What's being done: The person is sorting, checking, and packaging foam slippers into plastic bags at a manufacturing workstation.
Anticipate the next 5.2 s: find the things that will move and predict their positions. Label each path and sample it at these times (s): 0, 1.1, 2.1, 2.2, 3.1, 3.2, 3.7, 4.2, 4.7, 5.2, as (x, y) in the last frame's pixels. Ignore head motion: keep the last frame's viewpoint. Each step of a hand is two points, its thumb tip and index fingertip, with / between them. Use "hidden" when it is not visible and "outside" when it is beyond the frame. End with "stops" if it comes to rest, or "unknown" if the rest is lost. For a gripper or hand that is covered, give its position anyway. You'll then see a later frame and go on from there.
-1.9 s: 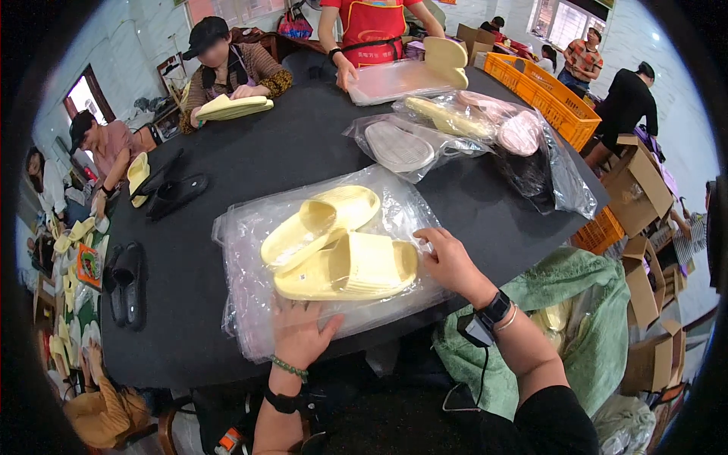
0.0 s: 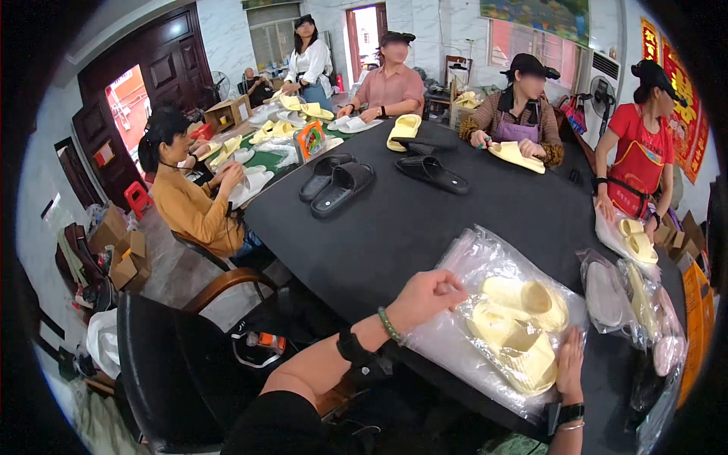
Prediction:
clear plastic bag: (500, 318) (500, 320) (495, 321) (496, 321) (475, 302) (484, 305) (485, 305) (500, 311) (512, 311) (509, 313)
left hand: (462, 298)/(459, 292) (469, 221)/(478, 226) (444, 313)/(446, 294) (446, 302)/(449, 283) (460, 259)/(449, 258) (466, 262)/(456, 260) (458, 246)/(453, 245) (473, 288)/(457, 273) (500, 312)/(530, 295) (517, 321)/(525, 312)
right hand: (566, 347)/(575, 329) (560, 346)/(568, 333) (561, 344)/(569, 332) (561, 344)/(568, 332) (550, 337)/(560, 325) stops

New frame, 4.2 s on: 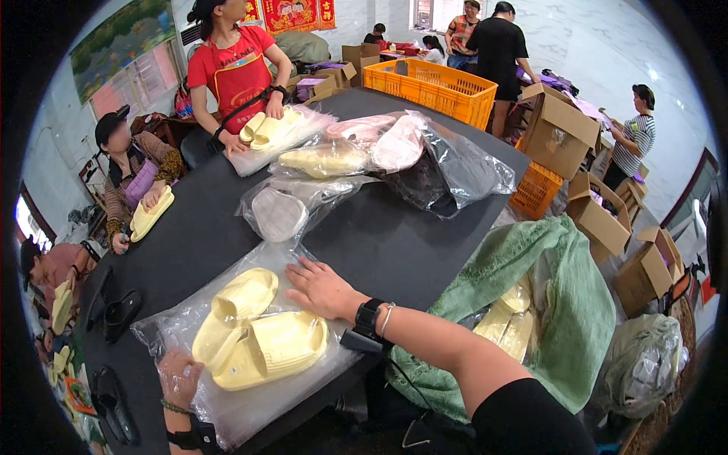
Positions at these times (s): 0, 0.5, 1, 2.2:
pair of yellow foam slippers: (257, 331) (257, 331) (266, 328) (192, 398)
clear plastic bag: (243, 334) (243, 327) (245, 330) (258, 338)
left hand: (204, 362)/(189, 366) (234, 345)/(230, 307) (251, 330)/(246, 317) (177, 394)/(172, 385)

